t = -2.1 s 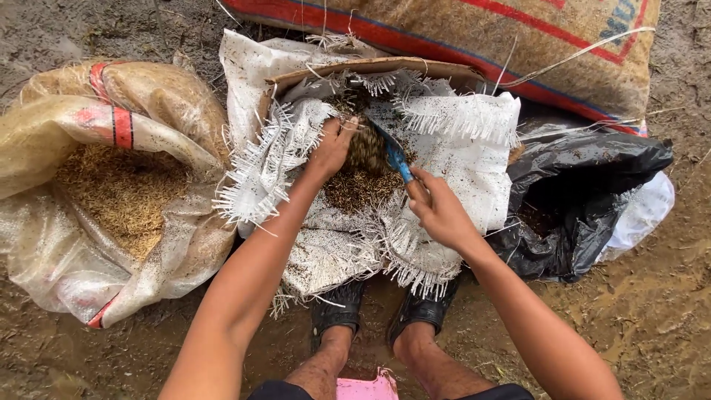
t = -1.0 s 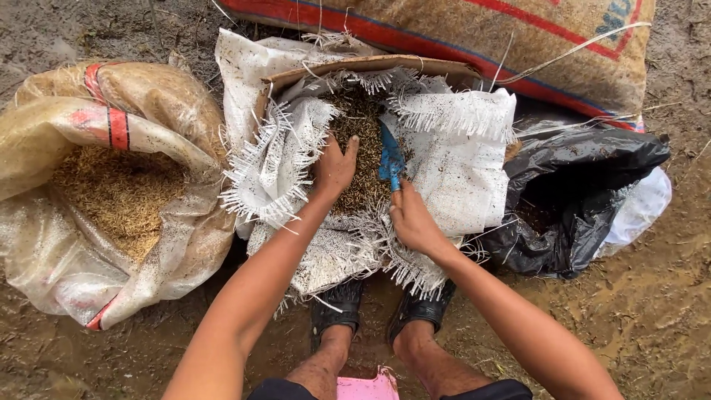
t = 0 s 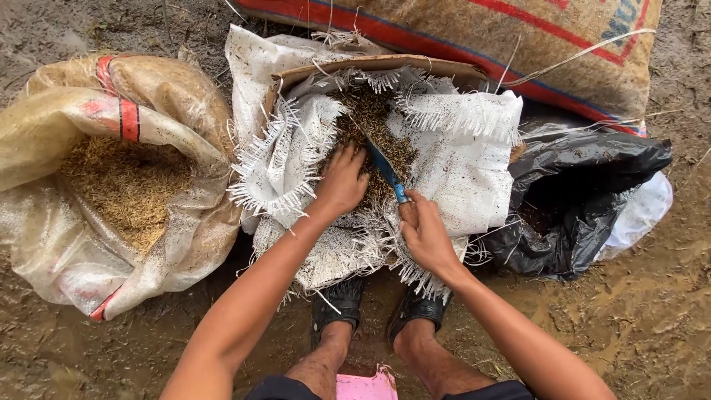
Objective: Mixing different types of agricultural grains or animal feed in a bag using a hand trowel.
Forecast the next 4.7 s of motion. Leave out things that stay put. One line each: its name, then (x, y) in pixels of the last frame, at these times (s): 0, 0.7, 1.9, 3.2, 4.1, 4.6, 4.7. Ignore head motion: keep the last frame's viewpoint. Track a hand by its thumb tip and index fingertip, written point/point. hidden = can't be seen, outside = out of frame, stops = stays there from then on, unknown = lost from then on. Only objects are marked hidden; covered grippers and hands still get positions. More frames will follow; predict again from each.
blue hand trowel with wooden handle: (388, 172) (395, 158) (122, 181) (171, 171) (171, 181) (164, 184) (157, 185)
left hand: (367, 177)/(365, 153) (356, 169)/(352, 150) (141, 235)/(91, 203) (116, 179)/(104, 170) (118, 183)/(114, 182) (82, 171)/(109, 177) (75, 178)/(93, 185)
right hand: (403, 224)/(407, 193) (416, 224)/(419, 184) (164, 199)/(155, 183) (194, 195)/(195, 171) (191, 210)/(193, 187) (189, 208)/(191, 185) (185, 210)/(187, 186)

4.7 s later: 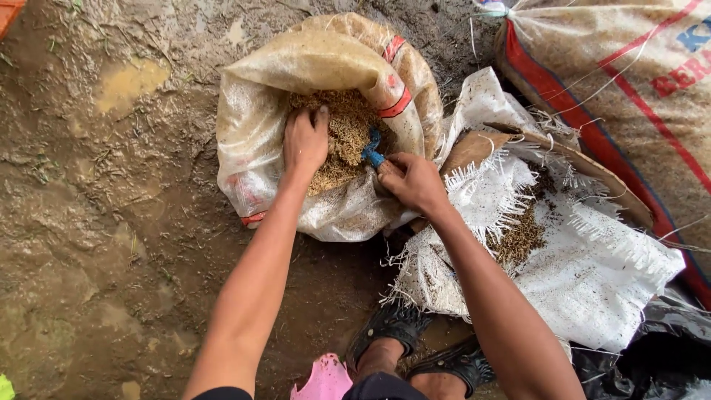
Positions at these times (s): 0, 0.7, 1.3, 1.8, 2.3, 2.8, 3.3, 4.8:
blue hand trowel with wooden handle: (370, 150) (376, 158) (538, 213) (584, 276) (583, 276) (588, 276) (593, 269) (434, 176)
left hand: (326, 109)/(315, 117) (295, 125)/(300, 122) (487, 147)/(486, 124) (550, 202)/(537, 193) (538, 214)/(523, 204) (519, 211)/(506, 202) (514, 203)/(491, 204) (374, 157)/(374, 138)
right hand: (383, 183)/(385, 164) (400, 201)/(401, 176) (548, 268)/(552, 233) (586, 321)/(588, 297) (583, 320)/(585, 300) (584, 326)/(592, 304) (584, 323)/(597, 303) (459, 234)/(466, 200)

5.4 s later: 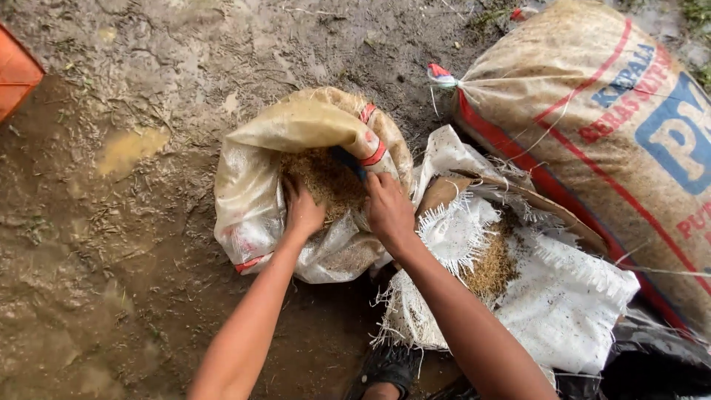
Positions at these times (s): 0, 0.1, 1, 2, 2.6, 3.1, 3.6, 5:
blue hand trowel with wooden handle: (354, 167) (351, 171) (351, 189) (359, 194) (351, 202) (352, 202) (353, 202) (560, 309)
left hand: (327, 197)/(296, 171) (324, 178)/(300, 172) (313, 175)/(293, 181) (322, 217)/(303, 181) (323, 184)/(311, 170) (319, 162)/(311, 163) (300, 176)/(292, 180) (500, 244)/(490, 239)
right hand: (369, 199)/(369, 179) (363, 200)/(360, 181) (361, 224)/(368, 206) (366, 225)/(370, 211) (355, 220)/(362, 210) (360, 225)/(364, 211) (365, 231)/(369, 214) (572, 348)/(571, 330)

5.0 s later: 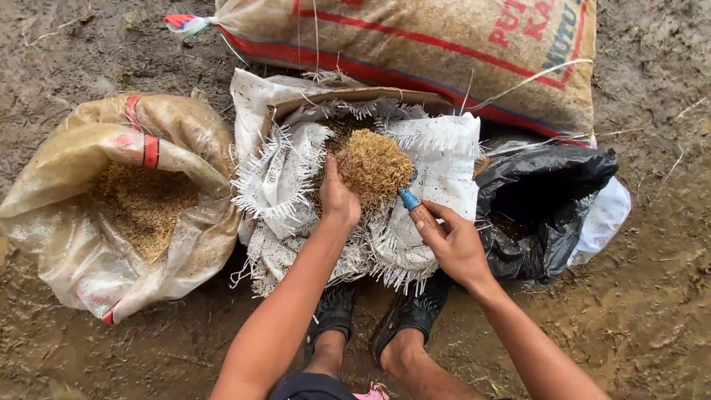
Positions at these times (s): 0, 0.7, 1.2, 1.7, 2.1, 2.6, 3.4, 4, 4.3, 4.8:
blue hand trowel with wooden handle: (403, 191) (393, 200) (380, 174) (389, 174) (451, 173) (582, 233) (530, 222) (527, 222) (525, 221) (513, 219)
left hand: (330, 161)/(335, 158) (336, 161)/(332, 161) (317, 165)/(306, 191) (327, 153)/(322, 167) (399, 175)/(390, 157) (512, 228)/(520, 210) (490, 204)/(495, 180) (485, 221)/(470, 217) (486, 217)/(474, 216) (508, 226)/(498, 218)
right hand: (421, 222)/(426, 204) (410, 234)/(416, 214) (398, 216)/(404, 196) (408, 215)/(411, 199) (471, 227)/(480, 203) (594, 276)/(600, 262) (537, 253)/(541, 239) (541, 253)/(540, 237) (534, 247)/(535, 234) (526, 243)/(526, 230)

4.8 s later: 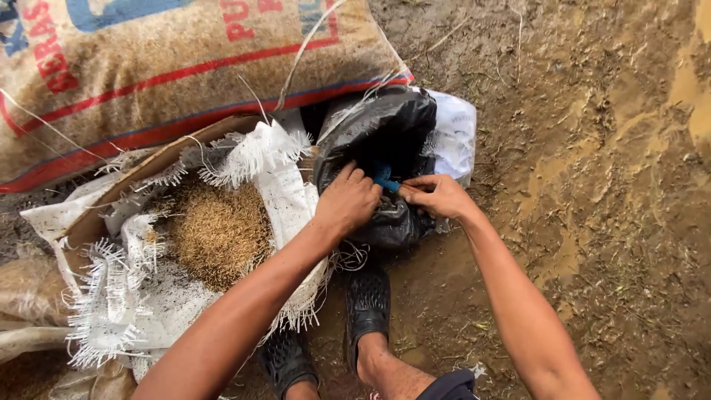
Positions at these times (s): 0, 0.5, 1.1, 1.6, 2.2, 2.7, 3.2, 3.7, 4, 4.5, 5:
blue hand trowel with wooden handle: (387, 182) (406, 171) (414, 171) (410, 171) (246, 242) (239, 249) (235, 252) (250, 237) (238, 242) (214, 242) (239, 231)
left hand: (379, 196)/(370, 192) (373, 170)/(367, 151) (367, 125)/(357, 110) (312, 104)/(335, 116) (85, 235)/(148, 218) (82, 257)/(137, 245) (89, 253)/(137, 245) (128, 234)/(164, 223) (113, 241)/(148, 232) (91, 248)/(127, 238) (142, 235)/(173, 229)
right hand: (407, 199)/(407, 183) (436, 197)/(436, 179) (443, 201)/(445, 180) (445, 209)/(448, 184) (287, 266)/(284, 239) (279, 275)/(278, 247) (272, 279)/(272, 250) (285, 264)/(290, 237) (270, 268)/(277, 239) (249, 273)/(257, 242) (270, 263)/(276, 236)

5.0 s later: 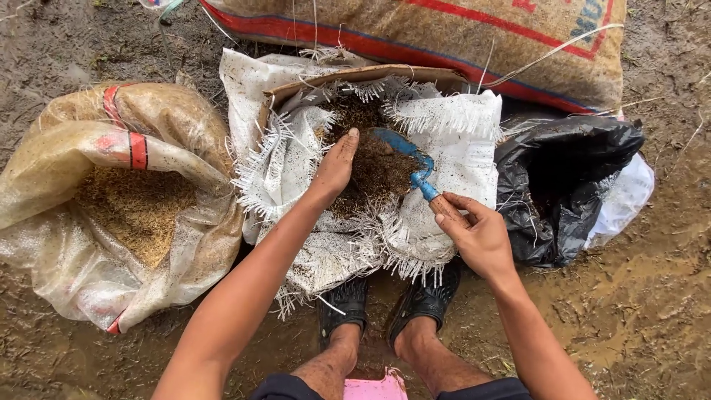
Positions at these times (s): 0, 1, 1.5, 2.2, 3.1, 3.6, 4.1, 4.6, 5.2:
blue hand trowel with wooden handle: (419, 173) (418, 154) (418, 154) (623, 208) (571, 207) (546, 204) (567, 211) (595, 210) (422, 187)
left hand: (355, 131)/(349, 138) (351, 132)/(351, 131) (336, 114)/(347, 117) (584, 167)/(581, 149) (607, 142)/(575, 153) (597, 147)/(568, 162) (609, 144)/(579, 159) (683, 114)/(642, 116) (359, 128)/(366, 127)
right hand: (437, 216)/(446, 196) (441, 205)/(449, 185) (437, 203)/(448, 184) (627, 265)/(648, 254) (574, 240)/(577, 225) (571, 232)/(568, 221) (598, 251)/(597, 239) (630, 265)/(630, 247) (460, 229)/(462, 205)

